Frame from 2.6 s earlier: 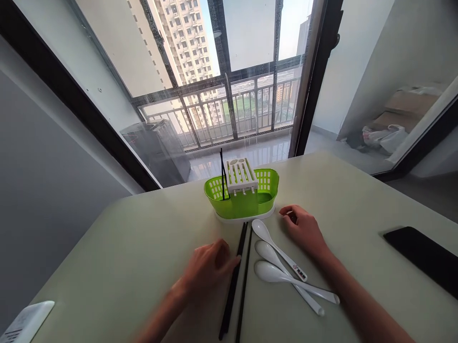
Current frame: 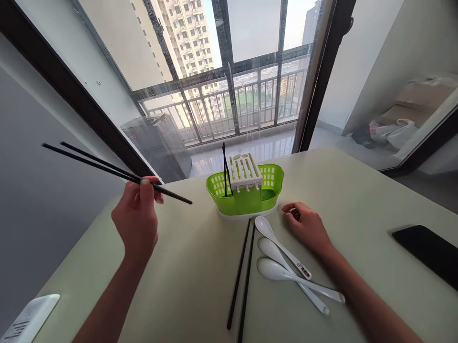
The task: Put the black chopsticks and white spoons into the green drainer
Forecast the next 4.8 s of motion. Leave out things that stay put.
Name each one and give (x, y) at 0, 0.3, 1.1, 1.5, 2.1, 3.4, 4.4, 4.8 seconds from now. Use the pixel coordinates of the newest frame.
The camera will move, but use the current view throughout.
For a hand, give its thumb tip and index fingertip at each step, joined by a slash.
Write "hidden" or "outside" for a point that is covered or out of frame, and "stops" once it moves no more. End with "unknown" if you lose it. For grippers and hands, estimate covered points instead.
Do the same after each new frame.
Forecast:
pair of black chopsticks: (125, 175) (167, 147) (219, 169) (225, 170) (225, 170) (225, 170) hidden hidden
pair of black chopsticks: (244, 273) (244, 273) (244, 273) (244, 273) (241, 277) (197, 157) (223, 170) hidden
left hand: (147, 181)/(160, 184) (178, 148)/(185, 154) (223, 172)/(219, 176) (203, 173)/(201, 173) (244, 260)/(238, 256) (203, 162)/(200, 159) (211, 168)/(207, 166) (256, 241)/(257, 233)

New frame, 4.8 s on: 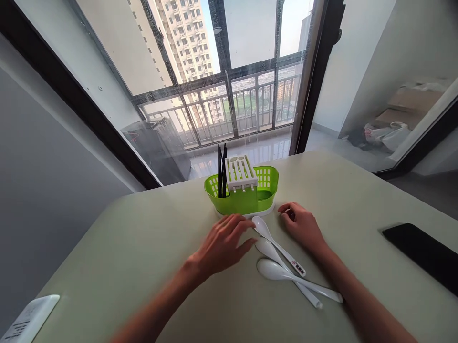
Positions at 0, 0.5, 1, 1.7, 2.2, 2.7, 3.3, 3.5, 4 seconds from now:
white spoon with printed handle: (277, 245) (276, 245) (252, 210) (201, 182) (219, 191) (219, 190) (222, 195) stops
left hand: (252, 239)/(253, 231) (259, 220)/(253, 235) (219, 200)/(218, 200) (178, 182)/(176, 177) (212, 194)/(212, 188) (212, 193)/(212, 188) (219, 202)/(218, 196) (226, 219)/(224, 213) (278, 288)/(275, 268)

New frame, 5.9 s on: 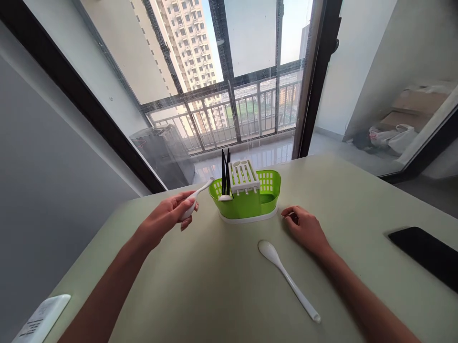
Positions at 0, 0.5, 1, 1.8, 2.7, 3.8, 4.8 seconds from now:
plain white spoon: (196, 193) (211, 194) (211, 193) (214, 194) stops
plain white spoon: (288, 277) (288, 277) (288, 277) (288, 277) (288, 277) hidden (206, 188)
left hand: (197, 198)/(201, 194) (221, 190)/(220, 190) (226, 191)/(223, 197) (223, 190)/(219, 196) (271, 268)/(280, 253) unknown

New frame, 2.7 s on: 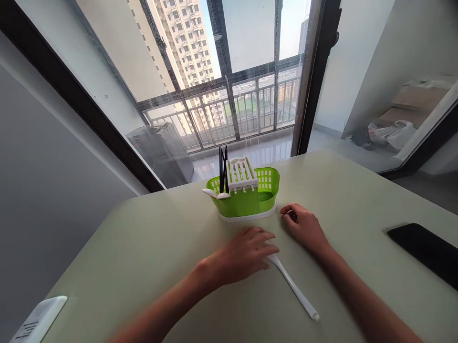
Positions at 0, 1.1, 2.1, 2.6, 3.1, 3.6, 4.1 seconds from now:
plain white spoon: (286, 276) hidden (203, 187) stops
right hand: (287, 215)/(281, 215) (287, 215)/(282, 216) (287, 216)/(281, 216) (287, 216)/(282, 216) (286, 217)/(283, 217) (269, 219)/(271, 200) (271, 207)/(274, 192)

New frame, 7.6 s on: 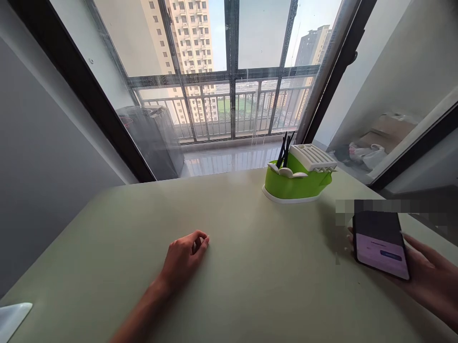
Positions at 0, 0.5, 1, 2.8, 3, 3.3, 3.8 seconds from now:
black smartphone: (380, 242) (377, 240) (375, 249) (364, 248) (365, 248) (366, 249) (371, 250)
right hand: (409, 238)/(365, 229) (391, 241)/(359, 229) (392, 232)/(353, 227) (371, 248)/(344, 225) unknown

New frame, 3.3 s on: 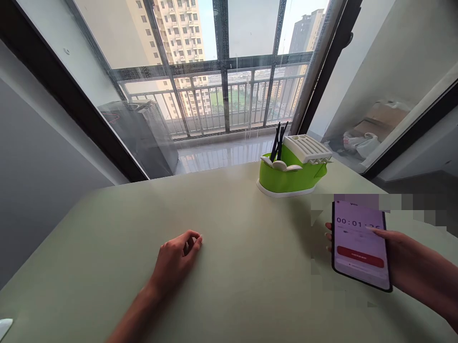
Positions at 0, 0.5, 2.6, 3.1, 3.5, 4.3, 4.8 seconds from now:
green cutlery drainer: (293, 171) (293, 171) (293, 171) (290, 171) (288, 171) (237, 204) (235, 207)
black smartphone: (361, 244) (366, 244) (419, 264) stops
right hand: (365, 234)/(340, 220) (360, 228)/(339, 226) (336, 181)/(335, 168) (306, 163)/(317, 145) (296, 153)/(309, 143) (224, 199)/(247, 185) (233, 193)/(244, 179)

